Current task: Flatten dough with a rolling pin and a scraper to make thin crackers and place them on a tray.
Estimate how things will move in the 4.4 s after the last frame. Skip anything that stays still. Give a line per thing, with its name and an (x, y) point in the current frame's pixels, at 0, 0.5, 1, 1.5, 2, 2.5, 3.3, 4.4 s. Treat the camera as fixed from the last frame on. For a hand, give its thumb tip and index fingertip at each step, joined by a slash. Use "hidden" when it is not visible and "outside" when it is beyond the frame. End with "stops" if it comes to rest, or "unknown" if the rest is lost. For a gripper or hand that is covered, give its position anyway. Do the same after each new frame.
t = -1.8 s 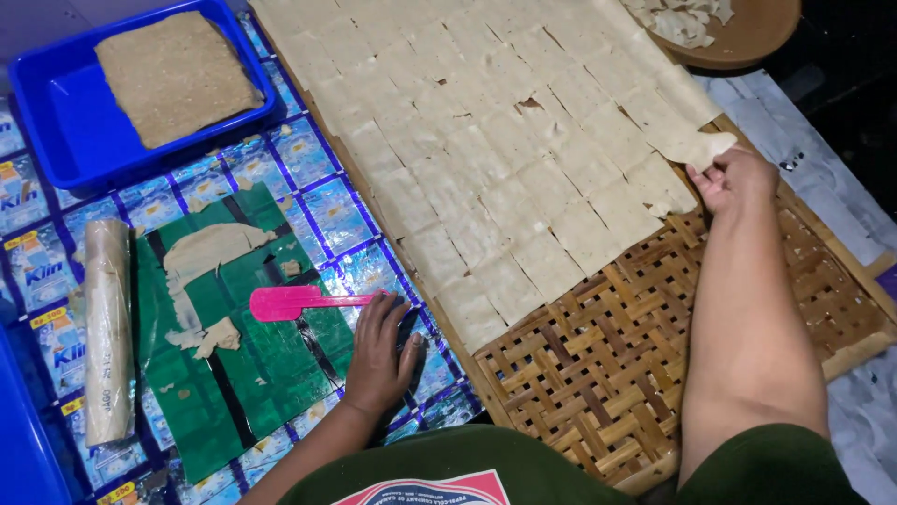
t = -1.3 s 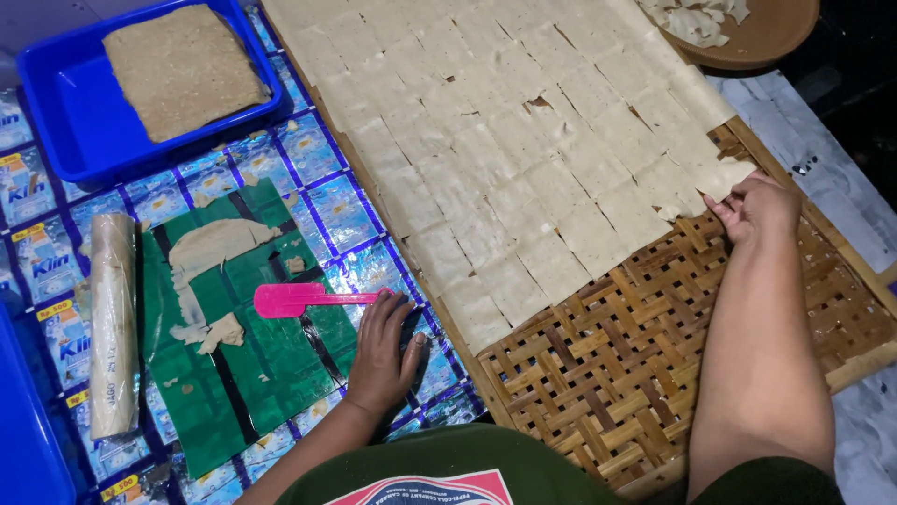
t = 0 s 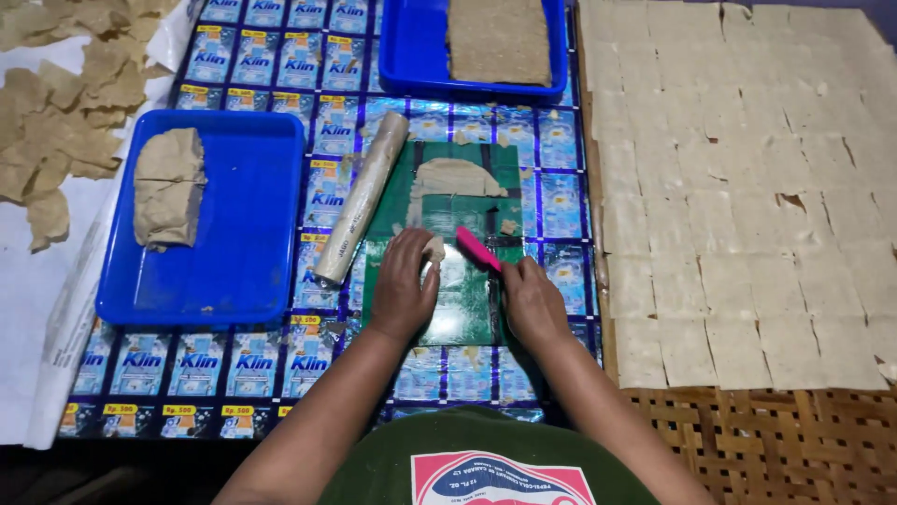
pink plastic scraper: (481, 250) (494, 242) (490, 201) (493, 200) (468, 210) (425, 194) (525, 170) (453, 190)
small dough scrap: (433, 250) (428, 252) (423, 243) (422, 236) (411, 223) (382, 213) hidden hidden
left hand: (436, 266)/(433, 232) (436, 263)/(431, 237) (430, 255)/(426, 236) (430, 247)/(418, 215) (411, 239)/(412, 222) (386, 224)/(381, 207) (446, 188)/(463, 171) (383, 190)/(379, 145)
right hand: (507, 292)/(502, 267) (488, 275)/(501, 276) (492, 233)/(496, 219) (529, 230)/(501, 209) (516, 240)/(480, 219) (460, 234)/(438, 202) (553, 199)/(540, 180) (477, 237)/(459, 200)

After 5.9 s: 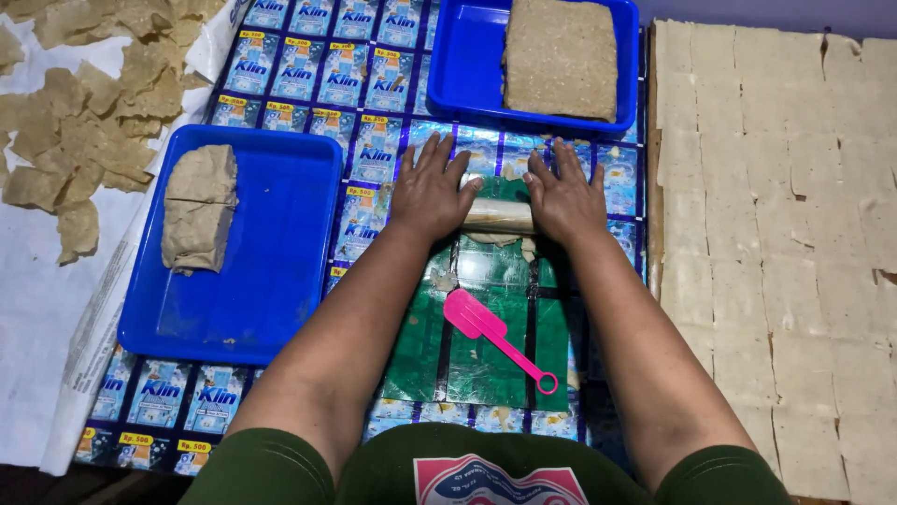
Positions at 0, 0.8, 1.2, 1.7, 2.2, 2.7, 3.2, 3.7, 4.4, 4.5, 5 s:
pale pipe rolling pin: (491, 215) (490, 223) (489, 222) (485, 243) (476, 251) (504, 254) (483, 244) (477, 264) (480, 241) (482, 233) (476, 248)
flat oblong dough piece: (498, 233) (496, 251) (498, 253) (495, 252) (501, 248) (525, 247) (496, 262) (492, 242) (493, 260) (493, 264) (489, 250)
left hand: (480, 179)/(467, 156) (472, 190)/(464, 163) (463, 182)/(459, 147) (465, 229)/(463, 198) (465, 255)/(470, 218) (533, 236)/(538, 204) (466, 219)/(465, 184) (452, 256)/(451, 221) (465, 208)/(455, 178) (464, 190)/(454, 158) (453, 223)/(456, 193)
right hand: (529, 174)/(534, 156) (527, 191)/(534, 164) (532, 181)/(539, 158) (525, 235)/(539, 200) (521, 294)/(527, 244) (514, 311)/(549, 265) (526, 233)/(537, 209) (518, 271)/(543, 229) (522, 221)/(539, 186) (525, 201)/(536, 171) (520, 237)/(547, 198)

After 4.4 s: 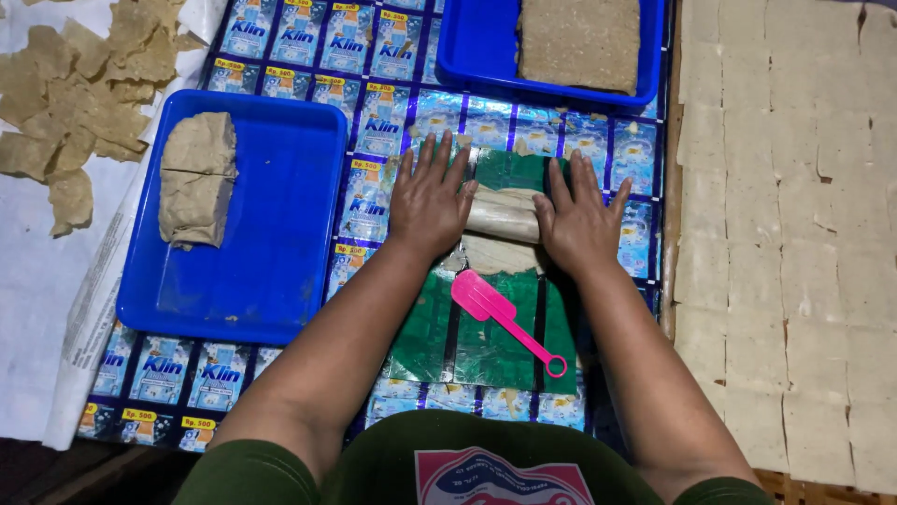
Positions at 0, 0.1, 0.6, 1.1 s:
pale pipe rolling pin: (491, 216) (492, 208) (486, 223) (479, 259)
left hand: (477, 181)/(467, 149) (477, 162)/(466, 128) (464, 195)/(468, 165) (447, 278)/(450, 239)
right hand: (536, 196)/(554, 160) (540, 175)/(552, 144) (532, 212)/(562, 172) (521, 298)/(553, 251)

